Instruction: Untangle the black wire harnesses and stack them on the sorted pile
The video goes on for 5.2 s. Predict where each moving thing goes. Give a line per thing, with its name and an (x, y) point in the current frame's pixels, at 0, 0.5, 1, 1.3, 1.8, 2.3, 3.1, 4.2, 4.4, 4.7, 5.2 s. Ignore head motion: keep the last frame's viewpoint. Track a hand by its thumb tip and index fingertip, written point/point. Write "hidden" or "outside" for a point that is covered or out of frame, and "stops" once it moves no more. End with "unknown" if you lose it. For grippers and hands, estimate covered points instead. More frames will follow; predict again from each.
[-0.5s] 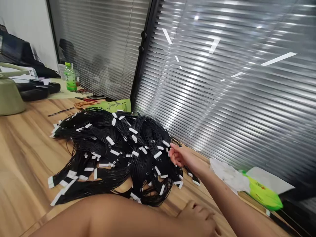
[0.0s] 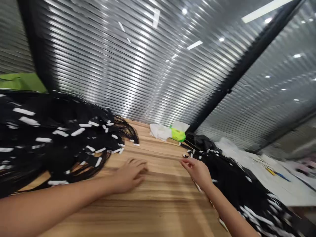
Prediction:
black wire harness with white connectors: hidden hidden hidden hidden hidden (175, 175) (174, 176) (149, 141) (148, 139) (151, 143) (143, 149)
left hand: (143, 176)/(148, 172) (144, 175)/(148, 170) (144, 176)/(149, 171) (145, 176)/(149, 172) (145, 177)/(149, 173) (143, 168)/(144, 148) (144, 162)/(144, 166) (147, 164)/(149, 165) (140, 153)/(144, 162) (148, 168)/(150, 169) (151, 170)/(158, 175)
right hand: (180, 160)/(179, 164) (233, 189)/(240, 180) (243, 190)/(240, 195) (223, 199)/(230, 206) (259, 184)/(250, 179) (180, 192)/(175, 200) (204, 199)/(198, 202) (152, 163)/(146, 166) (153, 162)/(147, 165) (150, 167)/(145, 169) (144, 177)/(135, 185)

